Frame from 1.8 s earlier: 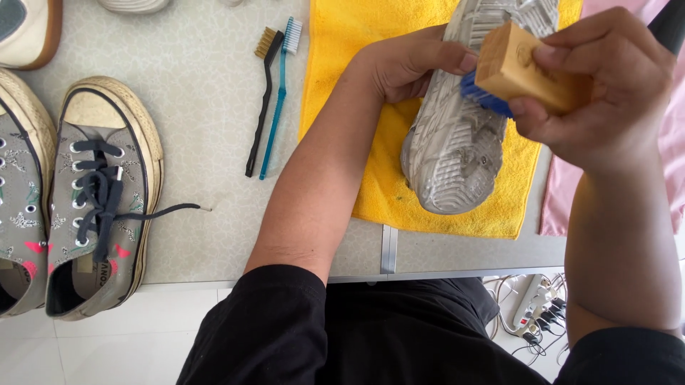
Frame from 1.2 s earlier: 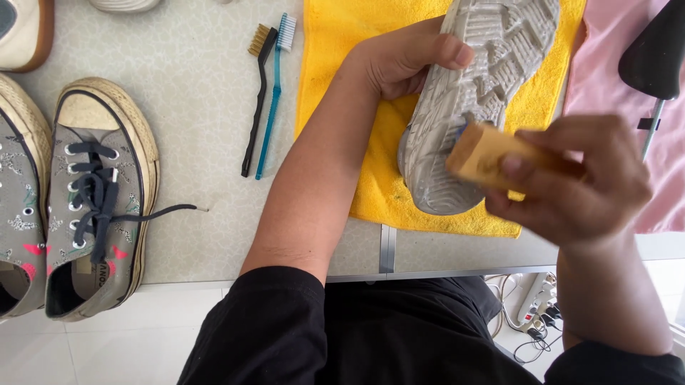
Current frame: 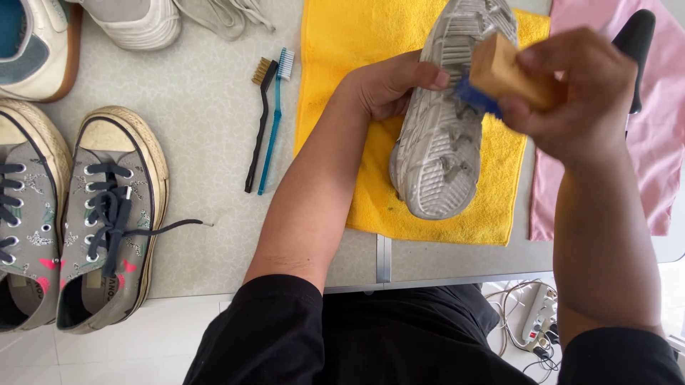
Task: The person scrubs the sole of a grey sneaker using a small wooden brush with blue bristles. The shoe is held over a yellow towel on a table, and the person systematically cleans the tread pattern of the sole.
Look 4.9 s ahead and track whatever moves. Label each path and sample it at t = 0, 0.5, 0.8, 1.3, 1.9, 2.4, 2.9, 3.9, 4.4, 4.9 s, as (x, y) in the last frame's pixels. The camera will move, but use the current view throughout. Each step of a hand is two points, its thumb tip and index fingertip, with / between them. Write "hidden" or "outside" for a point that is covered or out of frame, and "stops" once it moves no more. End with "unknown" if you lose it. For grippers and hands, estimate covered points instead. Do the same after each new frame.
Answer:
grey sneaker with treaded sole: (447, 105) (456, 98) (454, 102) (453, 106) (454, 99) (454, 105) (453, 106) (432, 105) (441, 105) (451, 104)
wooden brush with blue bristles: (511, 77) (500, 138) (468, 202) (530, 17) (465, 240) (528, 96) (587, 10) (500, 224) (508, 165) (546, 37)
left hand: (445, 84)/(473, 77) (443, 82)/(473, 76) (435, 88)/(467, 74) (434, 94)/(462, 81) (439, 85)/(472, 68) (433, 92)/(467, 80) (430, 92)/(467, 78) (408, 101)/(446, 64) (417, 96)/(454, 67) (433, 89)/(466, 77)
right hand: (501, 95)/(526, 69) (502, 143)/(525, 118) (459, 222)/(468, 194) (516, 35)/(548, 5) (468, 255)/(465, 232) (514, 109)/(541, 91) (563, 14)/(604, 22) (487, 239)/(499, 226) (494, 175)/(511, 164) (533, 49)/(564, 33)

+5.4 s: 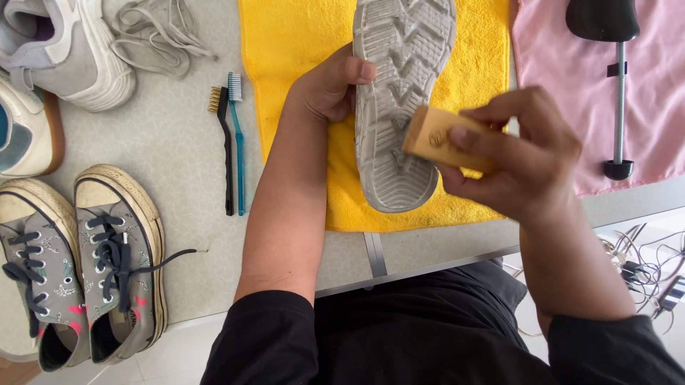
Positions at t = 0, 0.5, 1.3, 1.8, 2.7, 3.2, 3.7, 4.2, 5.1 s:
grey sneaker with treaded sole: (399, 88) (398, 87) (398, 88) (398, 85) (396, 91) (389, 93) (394, 100) (391, 96) (388, 96)
wooden brush with blue bristles: (452, 140) (430, 231) (415, 240) (402, 167) (480, 163) (432, 17) outside outside (397, 36)
left hand: (374, 71)/(408, 52) (375, 70)/(411, 52) (374, 71)/(412, 52) (376, 70)/(411, 57) (372, 75)/(409, 53) (361, 89)/(404, 60) (366, 90)/(408, 61) (360, 91)/(398, 64) (358, 96)/(402, 66)
right hand: (440, 149)/(459, 134) (420, 242)/(431, 240) (407, 248)/(412, 244) (394, 191)/(404, 174) (470, 192)/(489, 166) (423, 32)/outside outside outside (390, 73)/(391, 22)

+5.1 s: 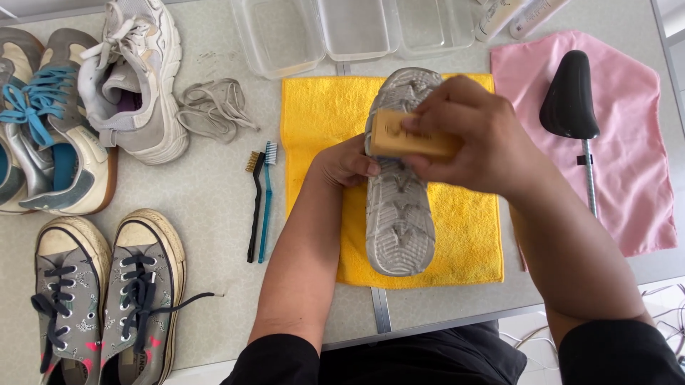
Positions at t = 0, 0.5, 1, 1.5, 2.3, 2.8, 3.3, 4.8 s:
wooden brush with blue bristles: (413, 137) (435, 38) (406, 142) (428, 47) (416, 134) (422, 59) (429, 167) (395, 96)
right hand: (406, 161)/(410, 128) (429, 51)/(437, 23) (401, 164)/(405, 132) (422, 64)/(428, 34) (411, 149)/(416, 117) (415, 75)/(421, 42) (419, 189)/(425, 157) (389, 111)/(393, 80)

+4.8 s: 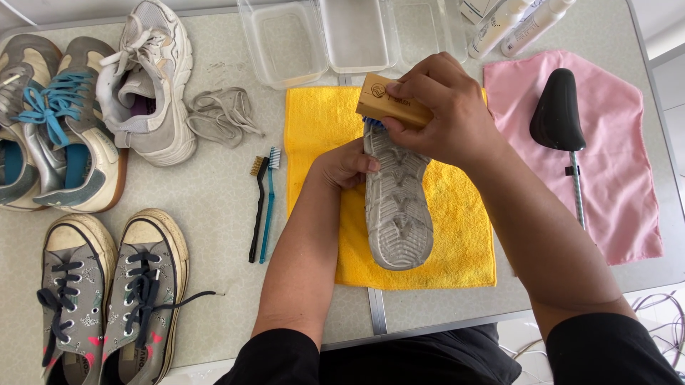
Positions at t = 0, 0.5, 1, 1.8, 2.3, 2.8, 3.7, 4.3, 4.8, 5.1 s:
wooden brush with blue bristles: (393, 104) (412, 57) (411, 152) (440, 67) (406, 95) (380, 146) (361, 127) (403, 53) (380, 75) (424, 53)
right hand: (388, 118)/(392, 89) (405, 71)/(414, 45) (405, 162)/(415, 133) (427, 83)/(445, 61) (402, 110)/(415, 82) (378, 152)/(382, 122) (362, 140)/(358, 116) (395, 73)/(401, 48) (378, 91)/(380, 68) (418, 64)/(425, 44)

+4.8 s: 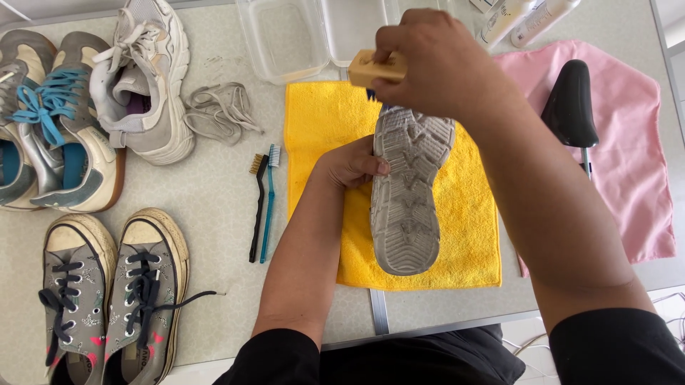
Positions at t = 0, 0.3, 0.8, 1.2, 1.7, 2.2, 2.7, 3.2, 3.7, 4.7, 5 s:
wooden brush with blue bristles: (382, 71) (429, 46) (506, 129) (452, 187) (474, 103) (482, 78) (447, 194) (440, 280) (444, 223) (415, 283) (428, 213)
left hand: (387, 171)/(412, 151) (382, 173)/(412, 151) (381, 170)/(413, 151) (381, 177)/(407, 141) (379, 171)/(407, 152) (382, 169)/(409, 149) (383, 169)/(410, 152) (390, 167)/(414, 131) (393, 168)/(415, 134) (391, 168)/(419, 149) (388, 167)/(416, 147)
right hand: (380, 87)/(382, 63) (423, 58)/(430, 36) (510, 145)/(527, 122) (450, 200)/(475, 181) (462, 114)/(485, 104) (469, 89)/(492, 78) (441, 206)/(459, 187) (439, 295)/(440, 284) (441, 238)/(445, 223) (415, 288)/(415, 265) (422, 235)/(428, 211)

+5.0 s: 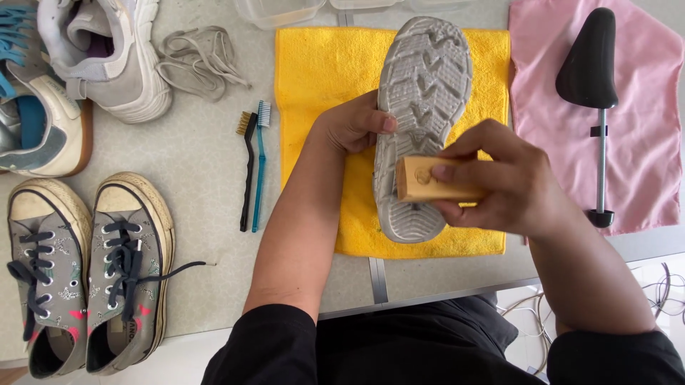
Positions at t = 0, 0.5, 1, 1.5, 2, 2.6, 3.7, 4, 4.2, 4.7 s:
grey sneaker with treaded sole: (417, 128) (417, 131) (417, 132) (419, 134) (417, 132) (414, 136) (415, 138) (413, 133) (415, 132) (417, 145)
wooden brush with blue bristles: (441, 180) (465, 56) (453, 167) (414, 155) (398, 274) (393, 220) (413, 145) (414, 243) (420, 251) (467, 105)
left hand: (394, 129)/(425, 107) (396, 129)/(426, 108) (396, 128)/(424, 112) (400, 126)/(420, 113) (396, 128)/(429, 109) (396, 129)/(429, 114) (403, 122)/(429, 109) (397, 127)/(432, 112) (397, 130)/(432, 114) (401, 132)/(433, 118)
right hand: (432, 205)/(442, 177) (457, 67)/(478, 46) (454, 178)/(468, 144) (403, 185)/(410, 164) (392, 279)/(399, 271) (386, 222)/(392, 217) (407, 159)/(413, 135) (412, 243)/(411, 225) (413, 267)/(415, 248) (459, 114)/(483, 96)

